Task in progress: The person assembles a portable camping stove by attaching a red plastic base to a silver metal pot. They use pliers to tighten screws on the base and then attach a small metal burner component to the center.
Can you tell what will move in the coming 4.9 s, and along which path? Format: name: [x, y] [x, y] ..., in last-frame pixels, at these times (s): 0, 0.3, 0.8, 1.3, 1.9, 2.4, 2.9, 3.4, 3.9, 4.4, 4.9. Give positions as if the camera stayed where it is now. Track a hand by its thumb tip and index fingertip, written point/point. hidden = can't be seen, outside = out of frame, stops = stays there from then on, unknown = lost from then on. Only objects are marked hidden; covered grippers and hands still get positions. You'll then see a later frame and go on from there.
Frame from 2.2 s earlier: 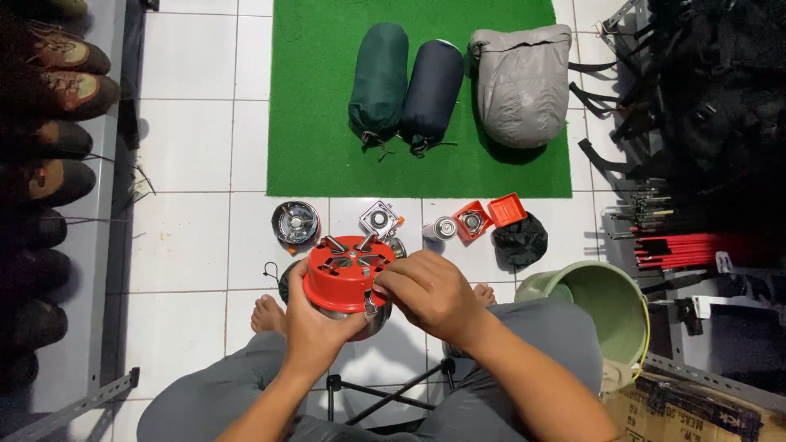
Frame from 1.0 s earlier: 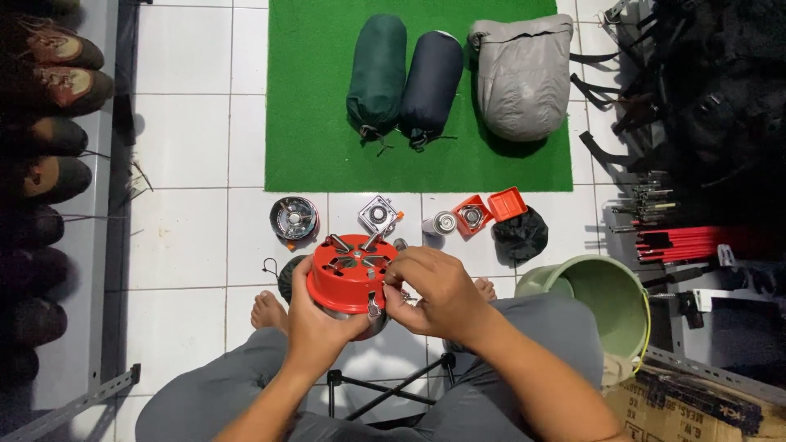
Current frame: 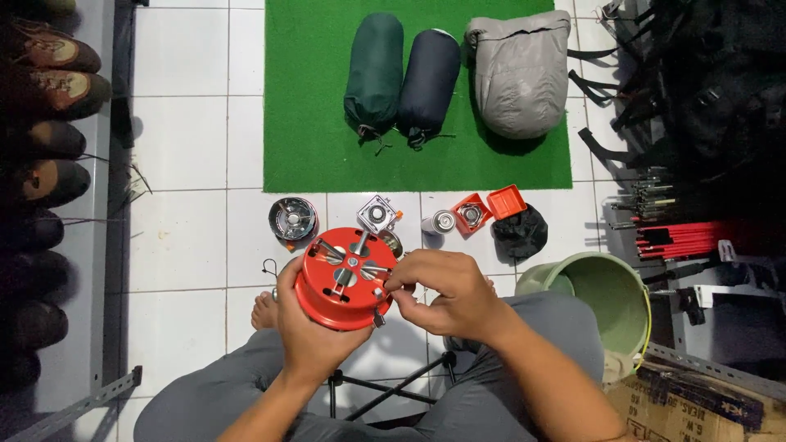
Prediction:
red and silver camping stove: [348, 277] [345, 281] [343, 289] [346, 284] [360, 294] [356, 291] [346, 288] [345, 286] [342, 285] [346, 287] [355, 291]
left hand: [377, 317]/[305, 257] [380, 318]/[294, 263] [371, 321]/[294, 286] [377, 322]/[299, 265] [379, 330]/[334, 267] [374, 320]/[328, 265] [368, 316]/[317, 264] [369, 314]/[316, 263] [370, 314]/[316, 261] [368, 313]/[318, 263] [378, 315]/[326, 267]
right hand: [391, 288]/[389, 288] [399, 284]/[399, 288] [405, 298]/[392, 300] [396, 305]/[387, 299] [392, 284]/[392, 289] [396, 279]/[377, 276] [378, 286]/[370, 283] [373, 286]/[363, 282] [371, 286]/[369, 282] [373, 286]/[368, 281] [401, 250]/[400, 241]

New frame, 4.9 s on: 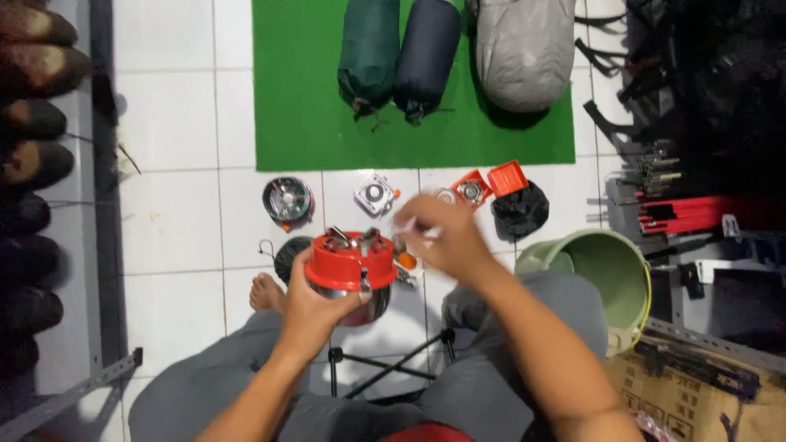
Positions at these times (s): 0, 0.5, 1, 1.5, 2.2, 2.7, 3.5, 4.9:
red and silver camping stove: [352, 273] [343, 265] [333, 255] [331, 247] [351, 236] [353, 274] [346, 239] [342, 248]
metal folding multi-tool: [407, 275] [407, 275] [404, 257] [401, 238] [423, 286] [433, 296] [448, 251] [417, 258]
left hand: [376, 297]/[321, 249] [364, 285]/[313, 244] [337, 271]/[307, 230] [337, 263]/[309, 230] [304, 246]/[321, 218] [295, 289]/[335, 239] [311, 253]/[318, 209] [332, 261]/[313, 212]
right hand: [399, 231]/[397, 220] [415, 259]/[412, 242] [376, 242]/[376, 234] [399, 205]/[392, 216] [385, 268]/[373, 226] [395, 295]/[384, 263] [430, 205]/[420, 201] [413, 261]/[410, 232]

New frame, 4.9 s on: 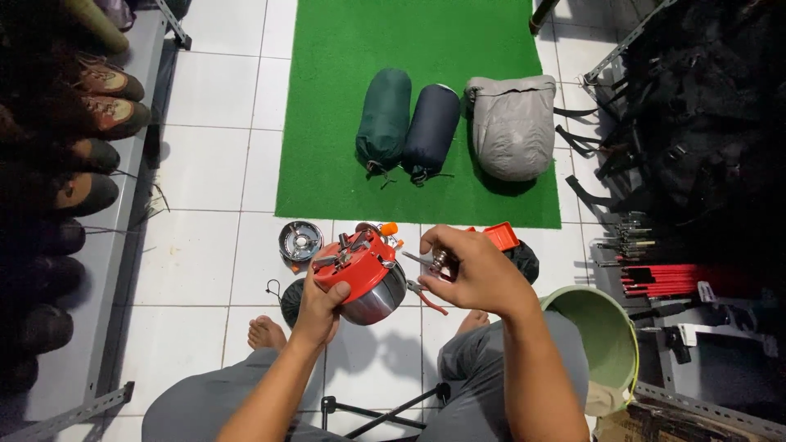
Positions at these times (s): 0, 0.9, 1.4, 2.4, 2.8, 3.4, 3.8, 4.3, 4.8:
red and silver camping stove: [360, 275] [360, 275] [357, 273] [359, 280] [359, 280] [359, 282] [349, 275] [342, 276] [349, 278]
metal folding multi-tool: [437, 262] [443, 257] [440, 250] [407, 260] [407, 263] [407, 267] [394, 270] [436, 319] [404, 290]
left hand: [352, 283]/[336, 244] [354, 283]/[336, 244] [351, 283]/[331, 244] [365, 289]/[338, 248] [364, 291]/[338, 251] [365, 295]/[337, 251] [366, 307]/[315, 245] [362, 324]/[304, 242] [361, 323]/[317, 243]
right hand: [426, 283]/[424, 257] [445, 278]/[435, 252] [433, 253]/[413, 231] [401, 260]/[403, 263] [400, 264]/[400, 263] [396, 265]/[398, 264] [397, 268]/[394, 272] [398, 284]/[407, 310] [402, 287]/[398, 283]

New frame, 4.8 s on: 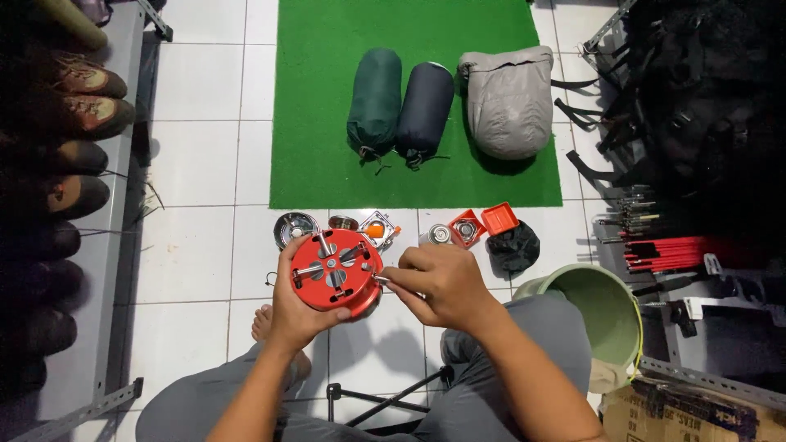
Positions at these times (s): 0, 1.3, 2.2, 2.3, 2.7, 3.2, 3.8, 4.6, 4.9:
red and silver camping stove: [336, 271] [346, 350] [322, 402] [322, 404] [317, 402] [318, 400] [313, 401] [323, 405] [319, 409]
metal folding multi-tool: [391, 282] [411, 365] [373, 387] [367, 385] [363, 384] [364, 379] [362, 376] [371, 378] [371, 384]
left hand: [351, 316]/[303, 237] [303, 358]/[311, 292] [333, 421]/[317, 371] outside/[317, 378] [342, 417]/[311, 375] [344, 411]/[314, 373] [338, 412]/[316, 364] [347, 415]/[319, 376] [346, 423]/[324, 373]
right hand: [388, 279]/[385, 275] [373, 348]/[362, 285] [338, 414]/[341, 347] [341, 415]/[339, 352] [336, 417]/[330, 353] [338, 403]/[330, 351] [336, 404]/[328, 348] [348, 406]/[331, 353] [349, 414]/[328, 358]

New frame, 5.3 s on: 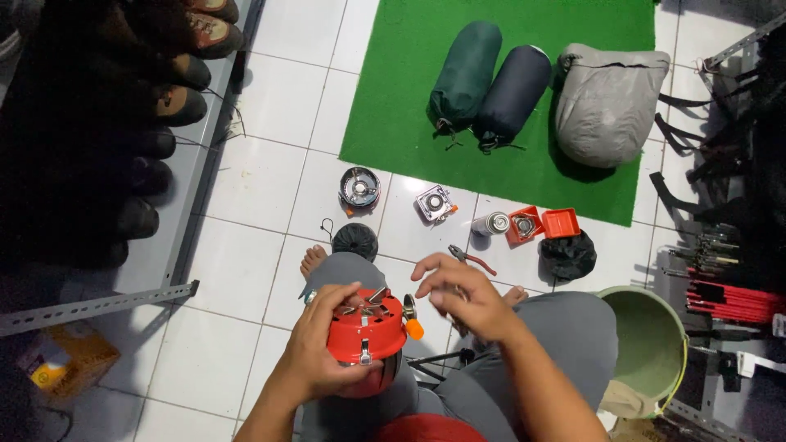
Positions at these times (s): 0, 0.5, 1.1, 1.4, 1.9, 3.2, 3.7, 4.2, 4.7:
red and silver camping stove: [367, 340] [371, 343] [368, 346] [369, 349] [368, 350] [353, 342] [298, 349] [265, 396] [321, 320]
metal folding multi-tool: [457, 312] [391, 297] [383, 296] [382, 297] [383, 294] [449, 232] [441, 281] [434, 273] [434, 273]
left hand: [377, 363]/[359, 285] [379, 366]/[356, 271] [375, 367]/[357, 296] [382, 368]/[359, 319] [372, 367]/[359, 319] [364, 365]/[354, 317] [270, 363]/[281, 349] [336, 259]/[325, 248] [302, 331]/[312, 328]
right hand: [431, 294]/[417, 297] [373, 318]/[361, 316] [364, 317]/[369, 319] [364, 324]/[369, 322] [366, 325]/[367, 325] [444, 242]/[451, 240] [442, 289]/[437, 289] [439, 244]/[441, 240] [416, 237]/[415, 239]

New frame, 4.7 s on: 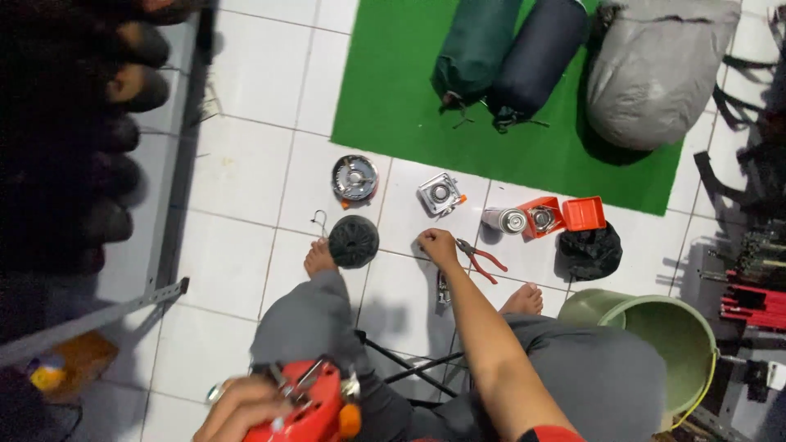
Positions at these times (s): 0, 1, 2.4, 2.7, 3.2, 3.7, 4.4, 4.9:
red and silver camping stove: [301, 403] outside outside outside outside outside outside [284, 415]
left hand: [275, 430]/[291, 409] outside/[300, 432] outside/[302, 430] outside/[299, 431] outside/[302, 428] outside/[301, 425] outside/[281, 424] outside/[258, 428]
right hand: [421, 238]/[420, 241] outside outside outside outside outside [458, 253]/[463, 264] [439, 297]/[430, 277]

